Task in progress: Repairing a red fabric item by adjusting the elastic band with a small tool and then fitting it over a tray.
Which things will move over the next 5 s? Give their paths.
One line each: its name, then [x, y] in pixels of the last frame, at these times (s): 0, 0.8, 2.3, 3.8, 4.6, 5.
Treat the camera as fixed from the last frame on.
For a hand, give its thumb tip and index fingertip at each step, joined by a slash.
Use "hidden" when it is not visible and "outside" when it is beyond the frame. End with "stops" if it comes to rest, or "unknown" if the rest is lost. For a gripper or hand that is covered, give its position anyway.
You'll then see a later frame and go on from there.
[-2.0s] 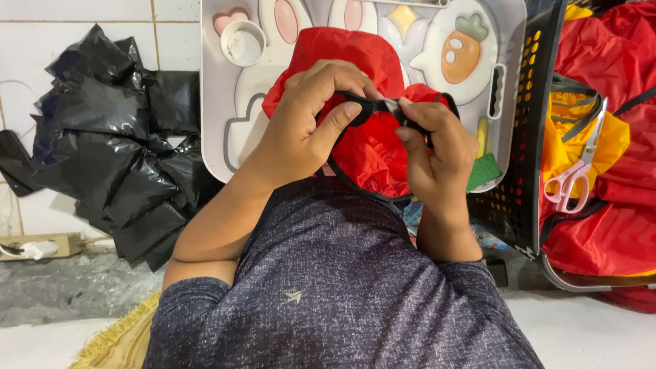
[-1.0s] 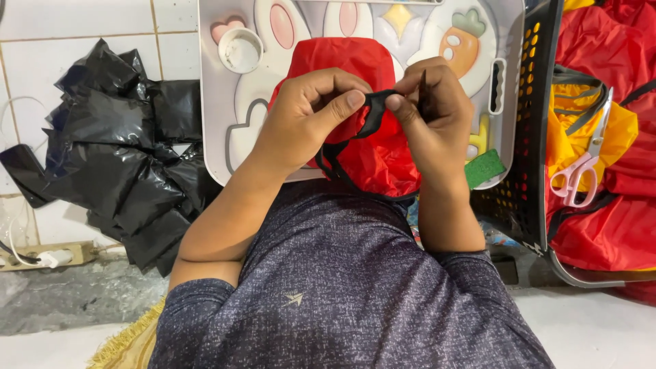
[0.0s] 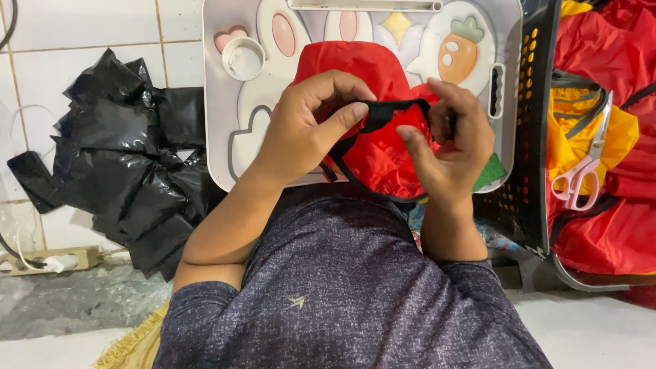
red fabric cover with black elastic trim: [367, 118] [381, 108] [442, 90] [455, 102] [445, 107] [454, 105]
small black thread snips: [449, 121] [420, 150] [497, 125] [464, 129] [454, 142] [450, 154]
left hand: [365, 111]/[372, 100] [372, 103]/[368, 117] [449, 98]/[464, 76] [444, 96]/[447, 77] [445, 96]/[438, 90] [418, 46]/[416, 81]
right hand: [393, 126]/[435, 80] [405, 116]/[413, 110] [455, 103]/[467, 94] [456, 135]/[470, 111] [426, 114]/[455, 98] [472, 113]/[475, 113]

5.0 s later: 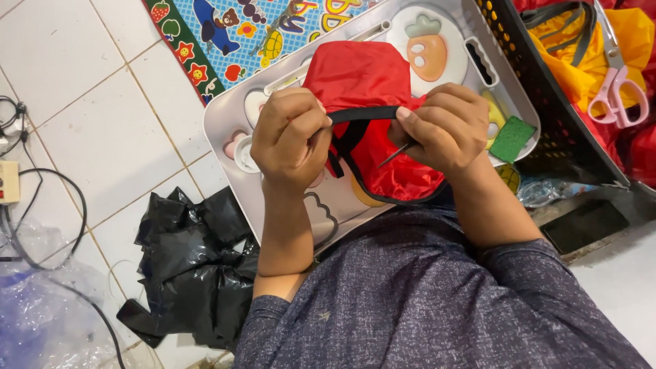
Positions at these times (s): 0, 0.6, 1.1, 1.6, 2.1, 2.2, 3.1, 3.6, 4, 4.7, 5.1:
red fabric cover with black elastic trim: [373, 118] [373, 119] [369, 136] [367, 148] [333, 87] [323, 86] [351, 129] [355, 136] [356, 135] [357, 122] [358, 122]
small black thread snips: [400, 152] [422, 105] [447, 87] [370, 123] [366, 106] [375, 116] [426, 91] [419, 115] [386, 130] [404, 153] [402, 152]
left hand: [318, 98]/[331, 119] [330, 99]/[327, 92] [298, 111]/[307, 119] [302, 121]/[295, 110] [281, 104]/[265, 108] [283, 107]/[275, 103] [264, 98]/[273, 110] [298, 106]/[298, 112] [328, 123]/[314, 111] [298, 111]/[309, 141] [317, 105]/[329, 129]
right hand: [395, 115]/[402, 113] [404, 91]/[400, 82] [410, 87]/[404, 91] [323, 121]/[331, 88] [350, 53]/[355, 44] [358, 70]/[361, 62] [387, 83]/[388, 80] [370, 111]/[374, 90] [365, 111]/[363, 99] [403, 106]/[409, 117] [401, 103]/[411, 105]

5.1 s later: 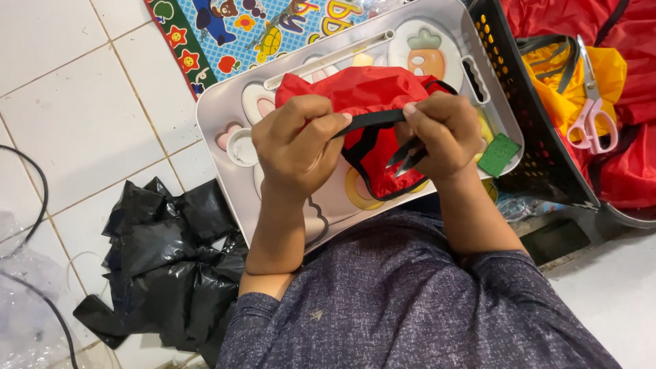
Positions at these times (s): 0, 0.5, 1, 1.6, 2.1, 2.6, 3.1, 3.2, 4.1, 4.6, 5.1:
red fabric cover with black elastic trim: [371, 123] [374, 121] [384, 122] [385, 127] [384, 123] [388, 126] [393, 128] [384, 126] [382, 127] [380, 127] [381, 133]
small black thread snips: [408, 157] [399, 154] [413, 157] [447, 104] [413, 125] [432, 121] [445, 143] [447, 145] [413, 157] [458, 158] [447, 117]
left hand: [337, 102]/[347, 127] [338, 107]/[349, 127] [391, 140]/[380, 104] [370, 127]/[373, 118] [369, 130]/[371, 116] [381, 133]/[380, 120] [364, 126]/[362, 115] [346, 119]/[341, 119] [364, 120]/[353, 120] [312, 115]/[305, 135] [334, 114]/[324, 99]
right hand: [411, 110]/[421, 112] [398, 112]/[395, 109] [404, 114]/[419, 123] [432, 126]/[431, 91] [404, 139]/[414, 110] [416, 126]/[436, 110] [413, 113]/[423, 118] [417, 111]/[429, 119] [391, 121]/[401, 117] [442, 97]/[453, 123] [405, 116]/[415, 115]

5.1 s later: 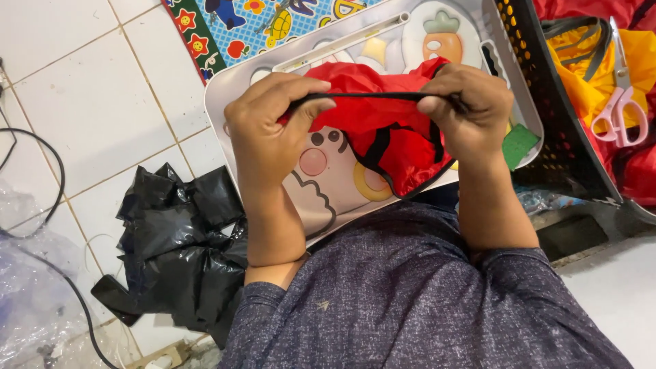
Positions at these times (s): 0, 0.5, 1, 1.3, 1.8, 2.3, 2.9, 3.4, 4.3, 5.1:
red fabric cover with black elastic trim: [387, 121] [378, 129] [381, 132] [380, 133] [365, 113] [336, 111] [350, 140] [338, 138] [326, 135] [324, 131]
small black thread snips: [457, 105] [477, 78] [476, 107] [426, 113] [414, 124] [410, 35] [417, 81] [409, 109] [388, 152] [409, 127]
left hand: [339, 100]/[328, 84] [289, 99]/[302, 118] [335, 107]/[334, 106] [333, 116]/[339, 90] [287, 92]/[286, 108] [267, 104]/[265, 112] [289, 145]/[298, 142] [301, 152]/[299, 141] [280, 142]/[279, 144] [257, 154]/[264, 170]
right hand: [413, 104]/[423, 103] [444, 84]/[443, 85] [436, 79]/[436, 67] [382, 97]/[390, 86] [415, 79]/[422, 89] [365, 34]/[362, 37] [385, 91]/[383, 90] [365, 98]/[367, 90] [370, 113]/[376, 126] [395, 91]/[396, 103]

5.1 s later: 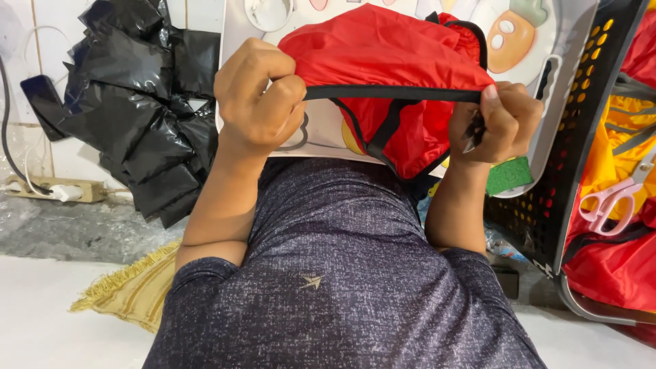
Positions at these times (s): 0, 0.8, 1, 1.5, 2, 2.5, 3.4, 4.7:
red fabric cover with black elastic trim: [387, 82] [384, 68] [382, 73] [400, 68] [394, 69] [392, 71] [396, 63] [383, 65]
small black thread snips: [475, 131] [492, 107] [496, 118] [454, 141] [485, 145] [520, 116] [494, 118] [526, 127]
left hand: [292, 64]/[294, 93] [310, 13]/[312, 32] [335, 30]/[330, 49] [356, 49]/[346, 69] [318, 52]/[316, 75] [353, 79]/[346, 85] [350, 64]/[352, 54] [314, 69]/[307, 94]
right hand: [487, 80]/[486, 98] [485, 69]/[496, 72] [444, 85]/[495, 73] [467, 78]/[471, 95] [494, 91]/[495, 111] [478, 88]/[485, 82] [485, 65]/[487, 61] [533, 74]/[529, 79]

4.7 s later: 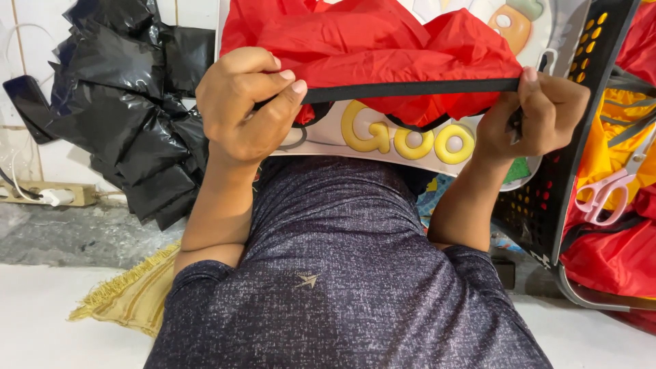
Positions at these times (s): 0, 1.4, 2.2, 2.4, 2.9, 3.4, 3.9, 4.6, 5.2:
red fabric cover with black elastic trim: [374, 62] [376, 85] [359, 78] [356, 89] [367, 79] [358, 67] [361, 64] [362, 63] [365, 59]
small black thread snips: [516, 125] [515, 103] [428, 125] [417, 81] [412, 102] [380, 89] [380, 92] [385, 96] [386, 96]
left hand: [303, 66]/[297, 93] [338, 90]/[329, 80] [354, 90]/[349, 88] [356, 89]/[363, 94] [355, 78]/[356, 66] [362, 88]/[357, 76] [365, 87]/[358, 79] [361, 85]/[358, 80] [366, 81]/[362, 71]
right hand: [523, 71]/[520, 77] [468, 81]/[477, 74] [368, 107]/[394, 72] [379, 85]/[392, 59] [397, 104]/[410, 72] [383, 101]/[385, 72] [382, 103]/[384, 79] [382, 107]/[392, 89] [384, 108]/[394, 88]

